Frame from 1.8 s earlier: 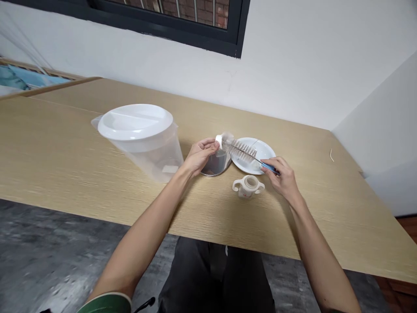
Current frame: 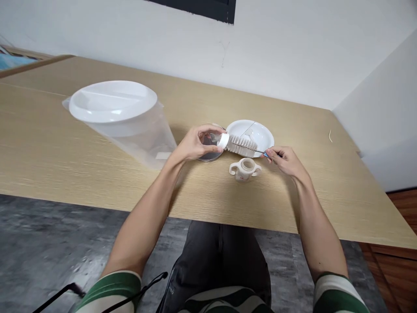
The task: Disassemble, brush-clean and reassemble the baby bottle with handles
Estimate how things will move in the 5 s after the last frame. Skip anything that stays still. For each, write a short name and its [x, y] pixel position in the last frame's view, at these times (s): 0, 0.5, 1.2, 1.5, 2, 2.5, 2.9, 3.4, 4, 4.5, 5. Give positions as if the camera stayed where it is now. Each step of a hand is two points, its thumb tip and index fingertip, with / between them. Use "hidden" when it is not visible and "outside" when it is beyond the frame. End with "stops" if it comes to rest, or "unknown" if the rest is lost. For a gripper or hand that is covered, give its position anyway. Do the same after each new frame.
white bottle collar ring: [223, 141] [213, 122] [218, 122] [216, 121] [213, 119] [209, 116] [211, 119] [217, 125] [217, 125] [208, 138] [209, 139]
large bottle brush with blue handle: [251, 149] [257, 131] [264, 122] [260, 130] [262, 126] [253, 129] [254, 127] [255, 126] [250, 131] [259, 126] [268, 120]
left hand: [225, 152]/[225, 135] [219, 131]/[212, 116] [218, 129]/[216, 121] [218, 129]/[213, 118] [213, 124]/[208, 113] [210, 119]/[210, 118] [208, 117]/[212, 125] [220, 133]/[213, 116] [219, 132]/[210, 115] [210, 143]/[209, 129] [212, 140]/[212, 135]
right hand: [265, 149]/[263, 160] [269, 143]/[267, 142] [270, 142]/[269, 142] [269, 142]/[269, 143] [272, 140]/[270, 141] [265, 144]/[263, 145] [265, 144]/[264, 144] [270, 143]/[267, 144] [264, 145]/[262, 146] unknown

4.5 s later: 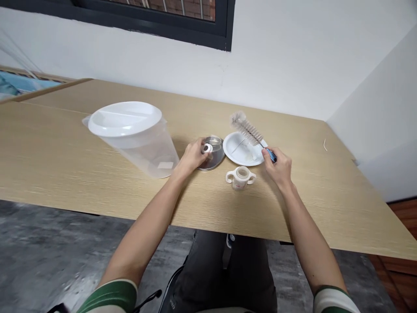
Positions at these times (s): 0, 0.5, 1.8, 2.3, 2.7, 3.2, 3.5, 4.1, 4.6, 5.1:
large bottle brush with blue handle: [253, 138] [262, 132] [278, 128] [261, 135] [251, 139] [245, 143] [252, 136] [244, 145] [248, 143] [247, 142]
clear bottle nipple with weighted straw: [253, 156] [253, 156] [246, 156] [229, 145] [220, 139] [219, 139] [218, 139] [220, 143] [218, 141] [214, 139]
left hand: [209, 154]/[209, 141] [211, 150]/[211, 146] [242, 161]/[239, 155] [227, 144]/[223, 141] [218, 136]/[217, 134] [220, 141]/[213, 135] [220, 142]/[212, 135] [222, 144]/[212, 135] [218, 142]/[209, 135] [216, 140]/[206, 133]

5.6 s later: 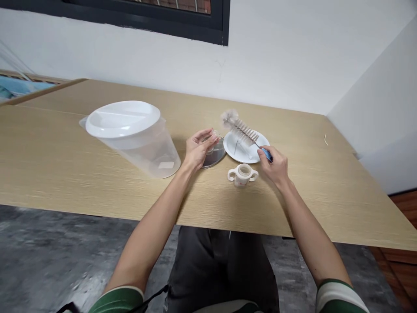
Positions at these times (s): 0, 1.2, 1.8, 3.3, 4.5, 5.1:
left hand: [218, 137]/[211, 131] [223, 145]/[212, 131] [223, 144]/[210, 130] [222, 144]/[211, 130] [223, 142]/[218, 132] [217, 134]/[219, 131]

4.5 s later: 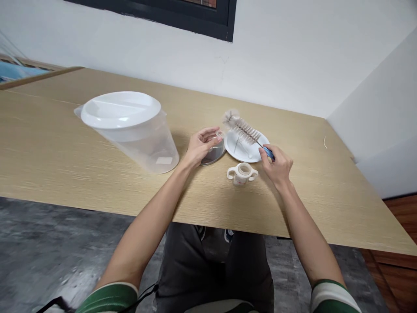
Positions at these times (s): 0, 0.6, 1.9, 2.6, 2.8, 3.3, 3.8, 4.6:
large bottle brush with blue handle: [250, 136] [248, 135] [241, 142] [241, 141] [253, 133] [242, 141] [252, 137] [244, 143]
left hand: [223, 139]/[219, 129] [218, 131]/[220, 128] [214, 126]/[215, 134] [221, 139]/[216, 133] [221, 135]/[218, 133] [220, 136]/[214, 131] [219, 134]/[213, 132] [221, 137]/[214, 134]
right hand: [261, 150]/[262, 147] [260, 150]/[261, 148] [255, 154]/[257, 153] [255, 154]/[258, 155] [264, 149]/[266, 151] [255, 154]/[257, 156] [265, 150]/[266, 152] [260, 154]/[260, 156]

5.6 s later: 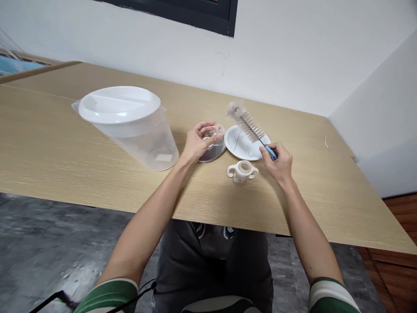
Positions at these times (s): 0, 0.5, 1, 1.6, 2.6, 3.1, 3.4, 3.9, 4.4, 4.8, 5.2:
large bottle brush with blue handle: [253, 131] [260, 128] [271, 124] [288, 138] [273, 154] [261, 157] stops
clear bottle nipple with weighted straw: [219, 131] [218, 130] [212, 144] [212, 145] hidden hidden hidden hidden hidden hidden [217, 124]
thin wire straw brush: [238, 139] [238, 139] [238, 139] [238, 139] [238, 139] [238, 139] [238, 139] [241, 115] [253, 132] [265, 112] [253, 113]
left hand: [222, 137]/[215, 124] [220, 133]/[212, 124] [216, 151]/[212, 145] [214, 134]/[209, 146] [220, 139]/[217, 146] [223, 142]/[218, 152] [222, 141]/[218, 151] [223, 142]/[220, 151] [222, 141]/[220, 150] [220, 132]/[221, 134] [218, 127]/[222, 127]
right hand: [262, 149]/[264, 150] [267, 146]/[269, 148] [272, 144]/[274, 146] [288, 147]/[282, 151] [277, 139]/[274, 148] [249, 119]/[250, 126] [240, 118]/[243, 122] [241, 109]/[241, 113] [239, 138]/[243, 138] [250, 119]/[244, 119] [232, 124]/[226, 121]

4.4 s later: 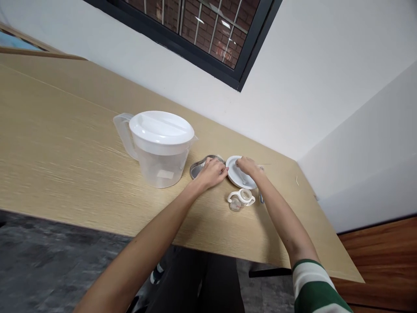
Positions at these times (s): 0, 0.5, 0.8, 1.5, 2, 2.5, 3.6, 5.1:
clear bottle nipple with weighted straw: hidden hidden [232, 156] [227, 154] [232, 162] [233, 163] [233, 161] [233, 166]
thin wire straw brush: [251, 165] [266, 154] [262, 155] [275, 159] [272, 153] [267, 155] [247, 153] [272, 157]
left hand: [228, 169]/[223, 176] [229, 161]/[228, 163] [235, 159]/[233, 158] [230, 157]/[228, 157] [234, 164]/[234, 164] [236, 166]/[235, 165] [237, 164]/[231, 165] [235, 169]/[232, 166]
right hand: [237, 167]/[240, 167] [252, 155]/[246, 154] [242, 158]/[235, 154] [280, 148]/[277, 139] [296, 139]/[286, 134] [278, 137]/[271, 139] [242, 139]/[242, 148] [274, 134]/[272, 143]

